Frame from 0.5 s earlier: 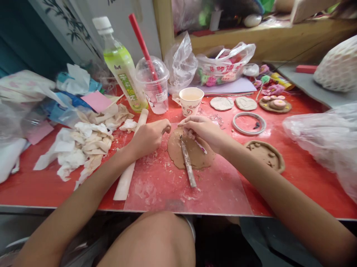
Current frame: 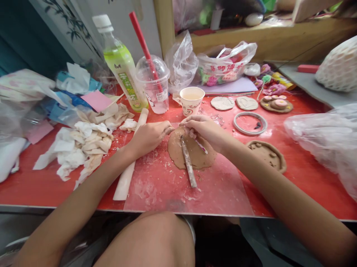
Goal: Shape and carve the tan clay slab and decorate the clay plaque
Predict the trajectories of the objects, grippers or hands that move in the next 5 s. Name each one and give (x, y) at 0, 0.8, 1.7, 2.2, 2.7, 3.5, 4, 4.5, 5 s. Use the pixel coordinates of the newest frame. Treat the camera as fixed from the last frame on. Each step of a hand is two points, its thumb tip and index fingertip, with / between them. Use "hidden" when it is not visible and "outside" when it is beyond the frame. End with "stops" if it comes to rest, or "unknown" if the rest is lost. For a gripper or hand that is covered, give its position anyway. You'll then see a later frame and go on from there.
small lump of tan clay: (168, 130) (165, 129) (168, 127) (170, 129) (168, 131) (174, 135) stops
left hand: (172, 129)/(167, 133) (165, 128)/(173, 126) (167, 127)/(174, 121) (162, 131)/(173, 132) (166, 132)/(178, 126) (177, 136)/(171, 144) (178, 139)/(180, 139) (176, 138)/(161, 145) (177, 133)/(172, 142)

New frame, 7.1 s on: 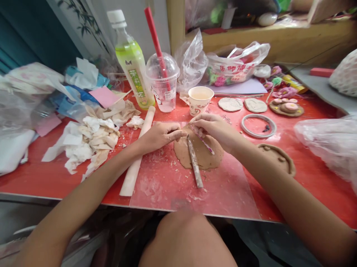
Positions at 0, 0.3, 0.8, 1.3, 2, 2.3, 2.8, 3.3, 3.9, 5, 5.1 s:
gray clay-smeared carving knife: (195, 162) (195, 162) (198, 164) (211, 144) (217, 143) stops
small lump of tan clay: (180, 134) (179, 134) (178, 132) (178, 134) hidden hidden hidden hidden hidden (190, 141) (190, 141)
left hand: (186, 133)/(175, 140) (179, 129)/(187, 130) (184, 125)/(175, 137) (181, 130)/(185, 132) (199, 165)/(204, 164) (197, 171)/(206, 171) (187, 164)/(203, 173) (197, 168)/(199, 164) (199, 163)/(196, 162) (194, 138)/(197, 143) (193, 137)/(197, 142)
right hand: (196, 125)/(190, 127) (189, 133)/(200, 140) (188, 147)/(201, 152) (208, 128)/(213, 133) (211, 125)/(214, 129) stops

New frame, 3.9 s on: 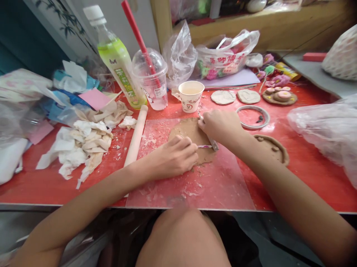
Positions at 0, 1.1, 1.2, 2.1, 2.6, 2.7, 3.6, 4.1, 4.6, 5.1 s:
small lump of tan clay: hidden (182, 138) (181, 138) (176, 141) (181, 138) (182, 138) (168, 138) (165, 136) (178, 134) (172, 133)
left hand: (193, 160)/(189, 159) (185, 135)/(189, 140) (184, 133)/(189, 139) (180, 140)/(193, 132) (184, 136)/(187, 142) (183, 134)/(181, 144) (165, 140)/(165, 148) (165, 135)/(163, 144) (183, 135)/(190, 129) (176, 129)/(172, 139)
right hand: (202, 120)/(206, 124) (203, 120)/(206, 125) (204, 120)/(206, 125) (204, 120)/(206, 125) (203, 121)/(206, 125) (203, 121)/(206, 125) (204, 94)/(202, 110) (215, 86)/(202, 99) (208, 92)/(208, 102) (197, 99)/(200, 110)

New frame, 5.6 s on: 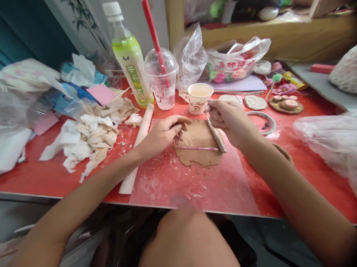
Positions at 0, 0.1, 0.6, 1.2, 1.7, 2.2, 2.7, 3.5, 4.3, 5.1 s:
left hand: (183, 127)/(192, 124) (185, 128)/(191, 129) (188, 132)/(195, 125) (195, 132)/(183, 136) (186, 134)/(195, 124) (189, 133)/(191, 137) (191, 141)/(183, 141) (192, 131)/(182, 143) (186, 133)/(191, 124) (185, 132)/(185, 134)
right hand: (208, 102)/(210, 111) (208, 103)/(210, 112) (205, 105)/(209, 115) (206, 104)/(209, 114) (206, 104)/(209, 114) (205, 105)/(208, 115) (205, 105)/(209, 116) (204, 105)/(209, 116) (204, 107)/(212, 117) (203, 106)/(214, 117)

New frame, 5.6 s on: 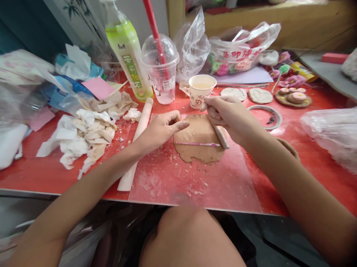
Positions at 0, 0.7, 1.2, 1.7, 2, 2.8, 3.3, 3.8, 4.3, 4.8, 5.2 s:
left hand: (191, 122)/(176, 130) (186, 127)/(186, 125) (189, 119)/(184, 131) (186, 129)/(179, 130) (186, 129)/(190, 125) (187, 134)/(186, 133) (191, 130)/(181, 127) (194, 115)/(172, 137) (188, 111)/(181, 124) (186, 112)/(185, 124) (182, 114)/(185, 117)
right hand: (205, 99)/(211, 111) (204, 102)/(210, 112) (203, 101)/(206, 113) (202, 104)/(208, 114) (203, 104)/(205, 115) (202, 105)/(202, 116) (200, 106)/(202, 117) (198, 105)/(199, 117) (196, 107)/(197, 121) (196, 109)/(195, 122) (193, 110)/(193, 123)

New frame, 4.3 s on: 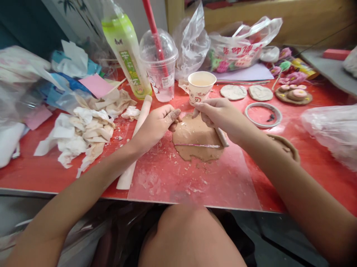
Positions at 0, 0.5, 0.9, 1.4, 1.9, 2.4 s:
small lump of tan clay: (177, 118) (180, 117) (175, 116) (176, 112) (174, 115) (166, 106)
left hand: (187, 109)/(180, 122) (185, 109)/(185, 122) (181, 112)/(184, 115) (184, 112)/(181, 114) (179, 118)/(177, 119) (168, 103)/(177, 100)
right hand: (196, 105)/(196, 118) (195, 106)/(194, 120) (192, 108)/(192, 121) (185, 103)/(182, 123) (178, 113)/(182, 128) (194, 103)/(191, 108)

